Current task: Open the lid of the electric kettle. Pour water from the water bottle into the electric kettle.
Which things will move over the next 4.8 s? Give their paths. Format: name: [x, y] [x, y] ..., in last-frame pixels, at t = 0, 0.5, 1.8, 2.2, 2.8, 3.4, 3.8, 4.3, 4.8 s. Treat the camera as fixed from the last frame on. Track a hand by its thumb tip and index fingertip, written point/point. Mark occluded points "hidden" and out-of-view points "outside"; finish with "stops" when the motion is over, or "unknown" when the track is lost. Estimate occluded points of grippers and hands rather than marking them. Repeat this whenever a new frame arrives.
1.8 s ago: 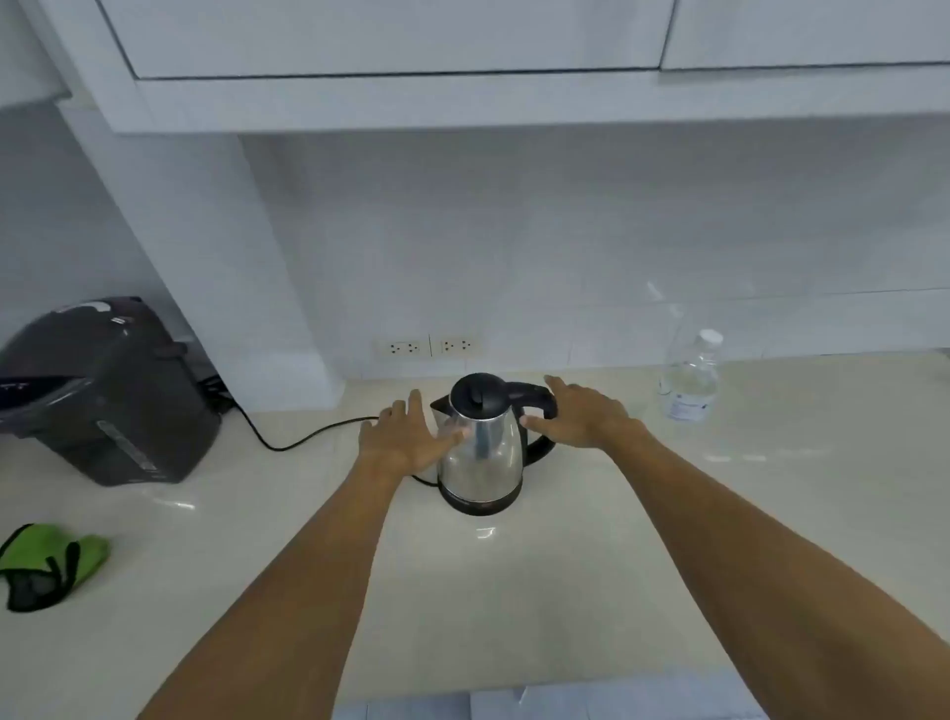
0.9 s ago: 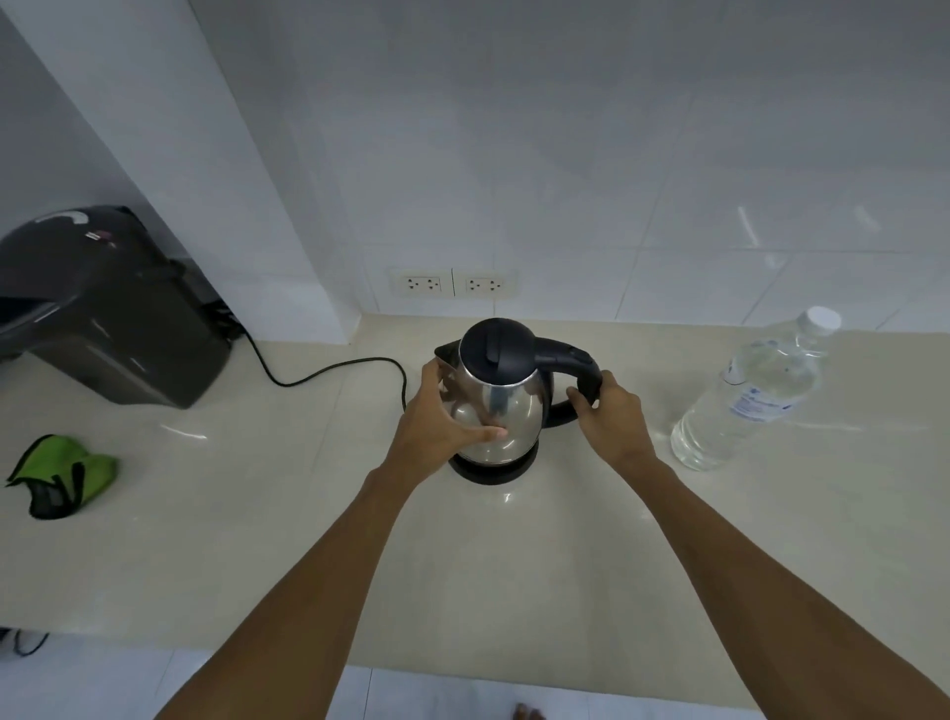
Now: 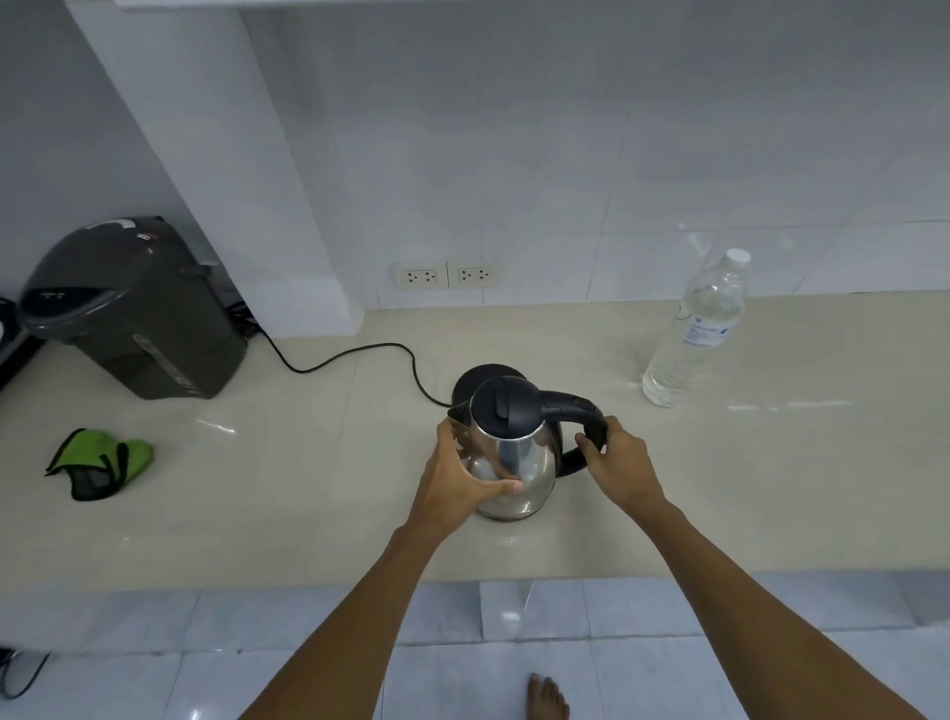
left hand: [525, 489]/[474, 420] [524, 484]/[470, 419] [530, 463]/[468, 404] [531, 464]/[468, 403] [529, 465]/[464, 402] [528, 465]/[466, 404] [528, 466]/[465, 403] [527, 464]/[466, 402] [723, 399]/[638, 312]
right hand: [584, 438]/[593, 435] [582, 442]/[591, 426] [503, 391]/[509, 388] [515, 377]/[523, 395] [552, 366]/[535, 364] [588, 378]/[572, 373] [604, 395]/[586, 390] [621, 401]/[605, 399] [723, 330]/[718, 327]

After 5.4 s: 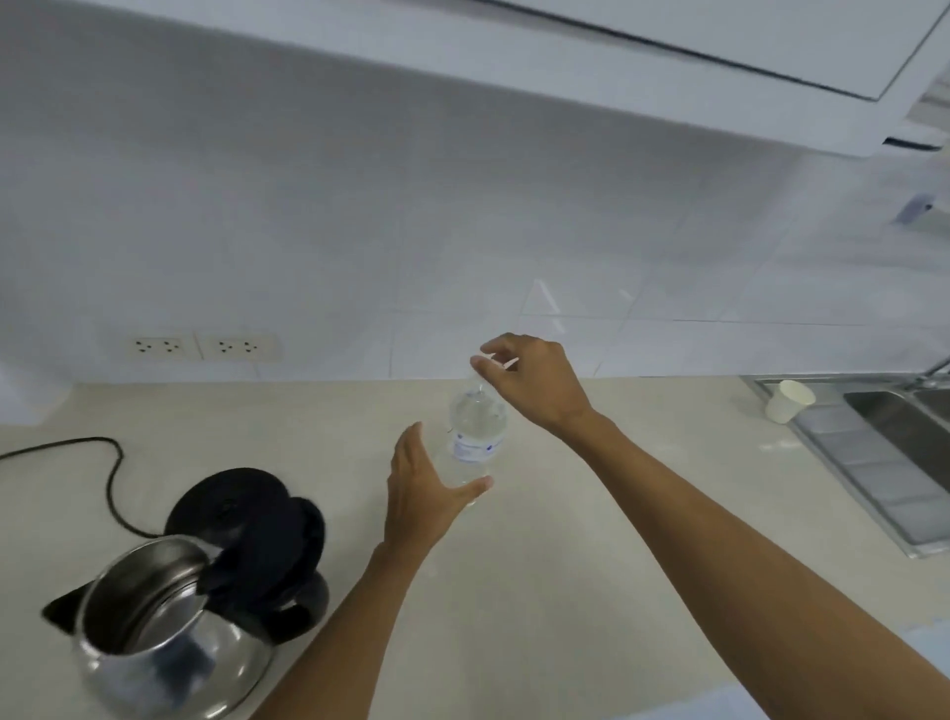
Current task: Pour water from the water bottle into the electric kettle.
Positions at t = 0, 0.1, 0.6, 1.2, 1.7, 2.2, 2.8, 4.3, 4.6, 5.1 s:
clear plastic water bottle: [475, 434] [475, 434] [472, 432] [488, 474] [443, 650] outside outside outside outside outside
white bottle cap: [487, 361] [487, 361] [492, 366] [508, 388] [464, 537] [248, 564] outside [153, 591] [163, 597] [167, 598]
left hand: [496, 479]/[417, 425] [498, 485]/[428, 431] [496, 475]/[463, 434] [507, 531]/[480, 481] outside/[451, 625] outside outside outside outside outside
right hand: [476, 357]/[484, 355] [473, 363]/[482, 368] [469, 358]/[491, 364] [485, 387]/[496, 387] [432, 567]/[405, 516] outside outside [105, 605]/[120, 552] [110, 614]/[128, 556] [119, 612]/[132, 557]

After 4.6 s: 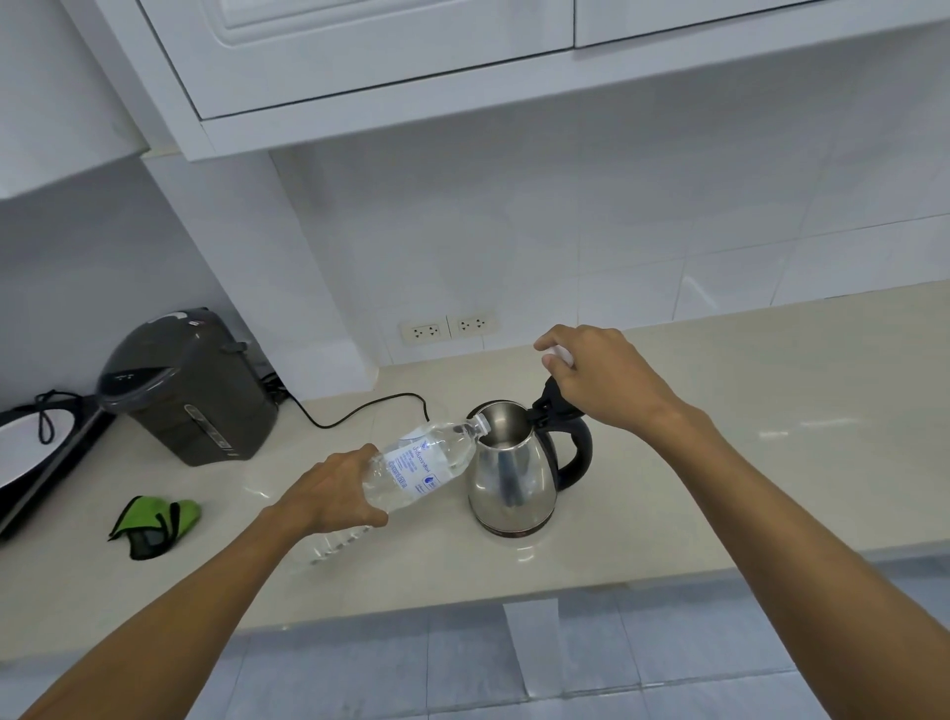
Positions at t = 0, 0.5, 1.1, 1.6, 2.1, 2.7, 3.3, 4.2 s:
clear plastic water bottle: [396, 481] [399, 479] [395, 480] [396, 479] [396, 477] [406, 488] [456, 517] [497, 519]
white bottle cap: [564, 353] [567, 354] [561, 357] [556, 361] [530, 376] [491, 390] [506, 411] hidden
left hand: [386, 521]/[378, 474] [386, 520]/[378, 472] [383, 520]/[376, 471] [382, 519]/[375, 473] [386, 518]/[376, 475] [408, 528]/[397, 487] [469, 558]/[465, 498] [519, 555]/[505, 472]
right hand: [552, 352]/[541, 342] [555, 350]/[544, 342] [551, 354]/[540, 345] [544, 356]/[542, 367] [520, 379]/[517, 381] [499, 397]/[491, 381] [536, 410]/[508, 402] [540, 350]/[578, 375]

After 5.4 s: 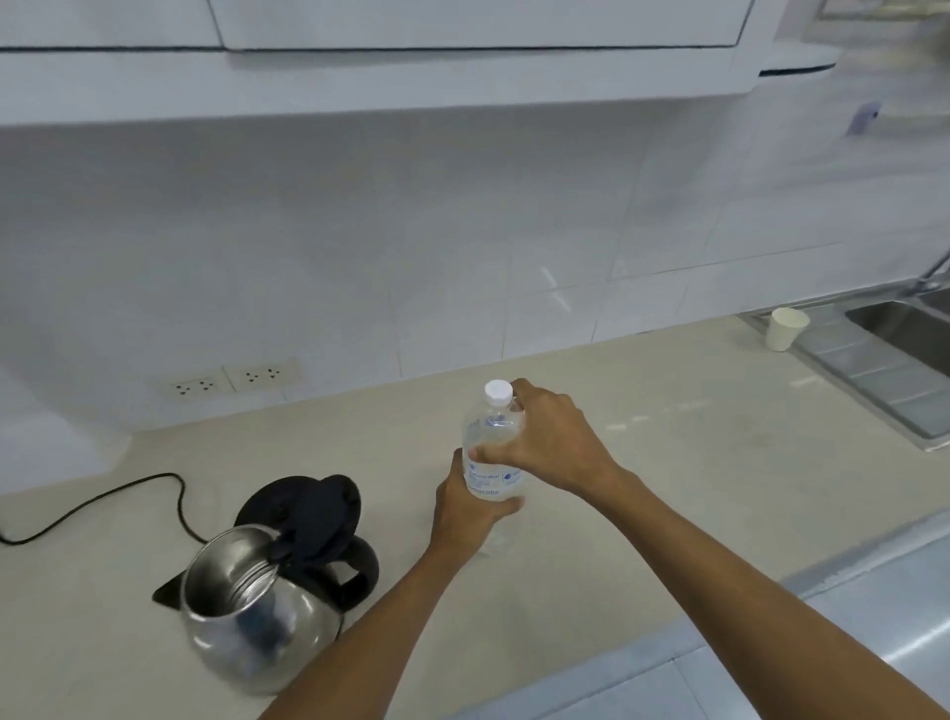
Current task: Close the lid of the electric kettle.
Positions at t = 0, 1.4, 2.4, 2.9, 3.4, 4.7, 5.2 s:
steel electric kettle with black lid and handle: [258, 601] [258, 601] [250, 620] [251, 617] [254, 606] [270, 597] [273, 597]
clear plastic water bottle: [493, 468] [508, 457] [517, 440] stops
white bottle cap: [497, 392] [517, 382] stops
left hand: [523, 507]/[489, 463] [505, 551]/[466, 486] [235, 624]/[160, 555] [232, 639]/[196, 569] [228, 637]/[197, 567] [238, 629]/[182, 568] [238, 634]/[188, 593]
right hand: [470, 450]/[503, 405] [490, 535]/[524, 478] [293, 569]/[313, 499] [209, 593]/[204, 476] [195, 626]/[195, 514] [290, 593]/[287, 493] [335, 574]/[351, 534]

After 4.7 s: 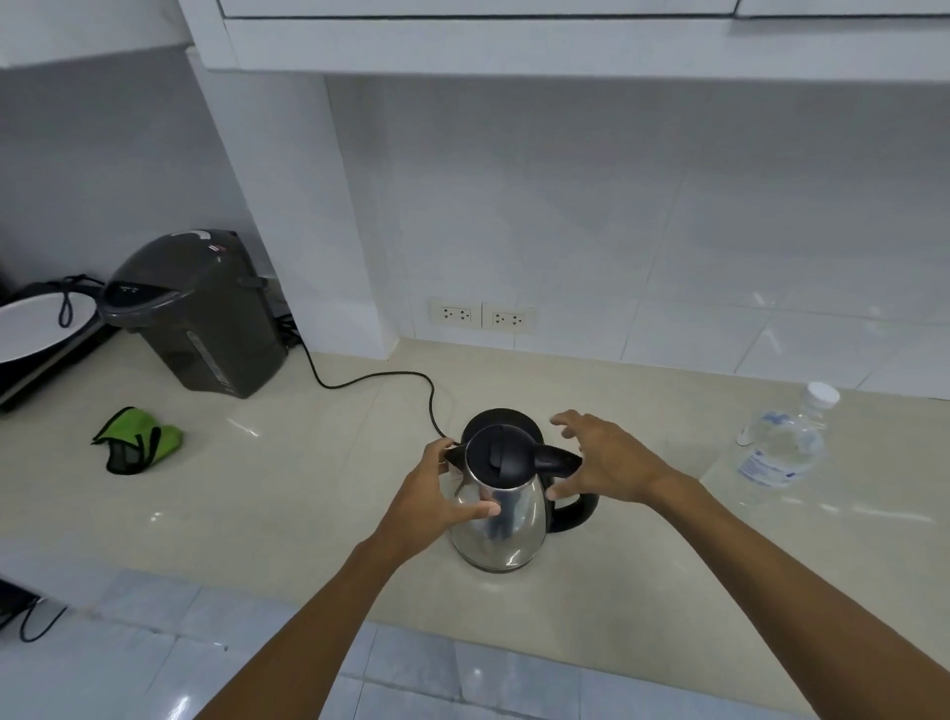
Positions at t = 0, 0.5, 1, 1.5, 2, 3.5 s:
steel electric kettle with black lid and handle: [500, 497] [502, 499] [509, 468] [509, 388] [507, 403] [508, 405]
left hand: [496, 507]/[459, 445] [493, 511]/[468, 464] [501, 475]/[473, 423] [511, 376]/[474, 341] [504, 392]/[477, 358] [502, 393]/[473, 362]
right hand: [546, 498]/[551, 419] [569, 502]/[585, 476] [590, 456]/[600, 443] [581, 367]/[589, 362] [574, 382]/[582, 378] [580, 359]/[585, 371]

